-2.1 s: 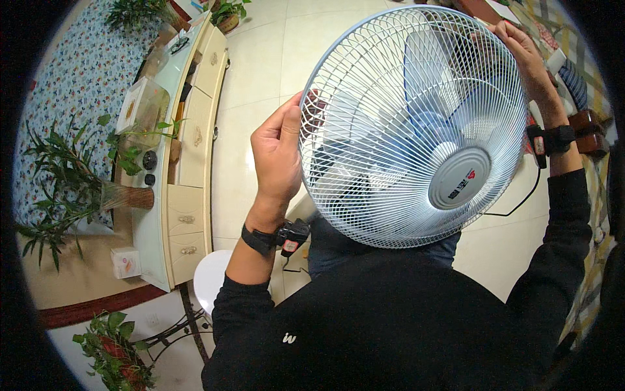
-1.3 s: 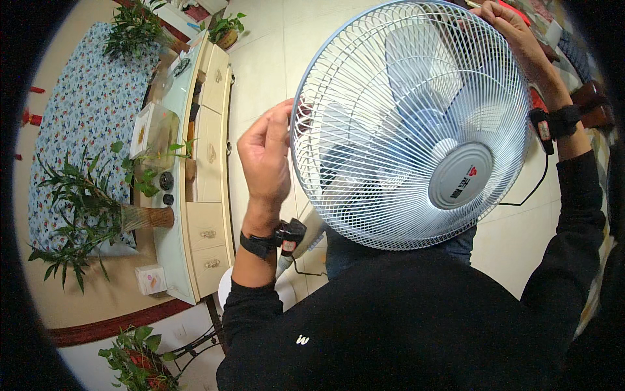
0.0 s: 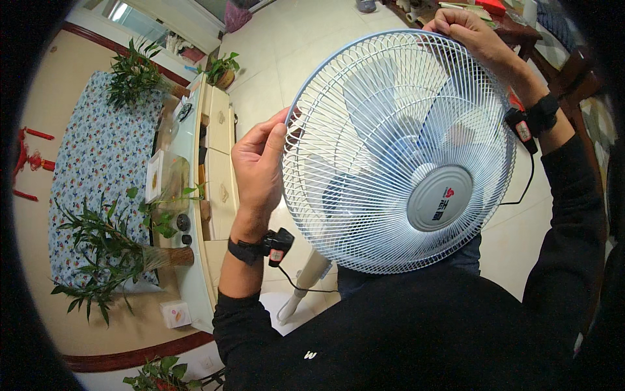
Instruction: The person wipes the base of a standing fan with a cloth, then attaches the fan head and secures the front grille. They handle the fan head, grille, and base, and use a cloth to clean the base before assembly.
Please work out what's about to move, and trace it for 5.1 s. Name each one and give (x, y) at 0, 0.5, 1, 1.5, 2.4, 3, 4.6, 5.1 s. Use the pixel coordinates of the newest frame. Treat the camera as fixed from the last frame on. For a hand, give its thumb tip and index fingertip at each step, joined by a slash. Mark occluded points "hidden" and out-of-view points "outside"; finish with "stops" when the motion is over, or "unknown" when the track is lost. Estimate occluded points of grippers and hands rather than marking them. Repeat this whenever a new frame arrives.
white standing fan with blue grille: (399, 153) (403, 152) (403, 151) (404, 154) (399, 161) (399, 166) (395, 186) (396, 185)
left hand: (282, 125)/(290, 111) (306, 80)/(323, 75) (313, 75)/(329, 72) (273, 168)/(273, 129) (371, 257)/(370, 249) (377, 266)/(372, 253) (416, 263)/(425, 251) (414, 259)/(428, 251)
right hand: (436, 24)/(438, 35) (440, 27)/(440, 39) (437, 30)/(443, 42) (441, 33)/(447, 41) (453, 11)/(450, 17) (451, 14)/(449, 21) unknown

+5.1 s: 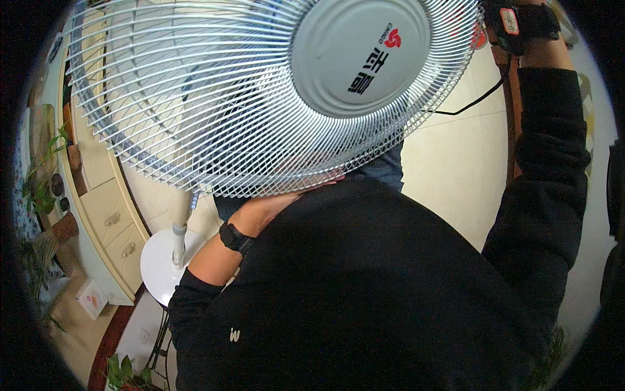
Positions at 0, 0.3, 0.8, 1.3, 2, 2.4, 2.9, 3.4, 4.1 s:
white standing fan with blue grille: (283, 68) (283, 60) (282, 36) (293, 34) (246, 68) (237, 80) (264, 84) (257, 67) (267, 65)
left hand: (313, 169)/(330, 157) (300, 194)/(303, 166) (229, 210)/(233, 157) (205, 188)/(175, 170) (198, 213)/(172, 198) (119, 227)/(108, 207) unknown

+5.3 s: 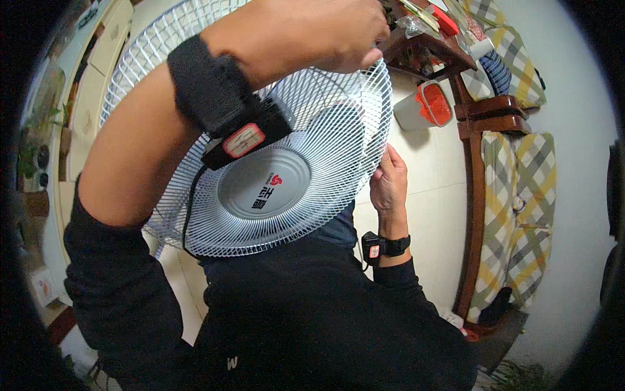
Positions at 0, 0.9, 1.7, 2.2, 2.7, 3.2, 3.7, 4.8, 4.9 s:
white standing fan with blue grille: (259, 137) (275, 160) (272, 157) (270, 160) (265, 160) stops
left hand: (374, 50)/(364, 38) (352, 45)/(339, 47) (338, 42)/(338, 37) (338, 54)/(344, 44) (349, 48)/(351, 38) (369, 42)/(365, 31) (368, 45)/(360, 32) (377, 43)/(358, 28) (378, 43)/(358, 29)
right hand: (383, 146)/(371, 137) (385, 147)/(371, 137) (402, 133)/(380, 122) (400, 135)/(381, 120) (394, 129)/(378, 115) (389, 124)/(378, 117) (389, 123)/(377, 114) (395, 124)/(378, 109) (396, 123)/(378, 109)

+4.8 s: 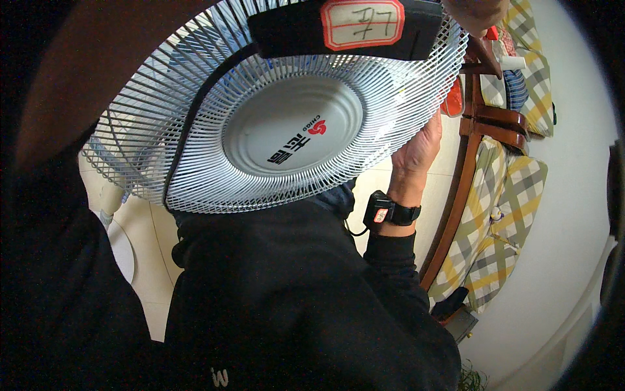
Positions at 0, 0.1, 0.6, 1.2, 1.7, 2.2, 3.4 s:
white standing fan with blue grille: (278, 98) (279, 97) (279, 99) (283, 65) (320, 47) (336, 55) (341, 64)
left hand: (496, 24)/outside (497, 25)/outside (502, 26)/outside (472, 26)/(455, 2) (461, 15)/outside (457, 1)/outside (464, 19)/(467, 4)
right hand: (435, 103)/(421, 81) (437, 103)/(421, 81) (433, 101)/(419, 79) (453, 74)/(432, 51) (458, 41)/(443, 11) stops

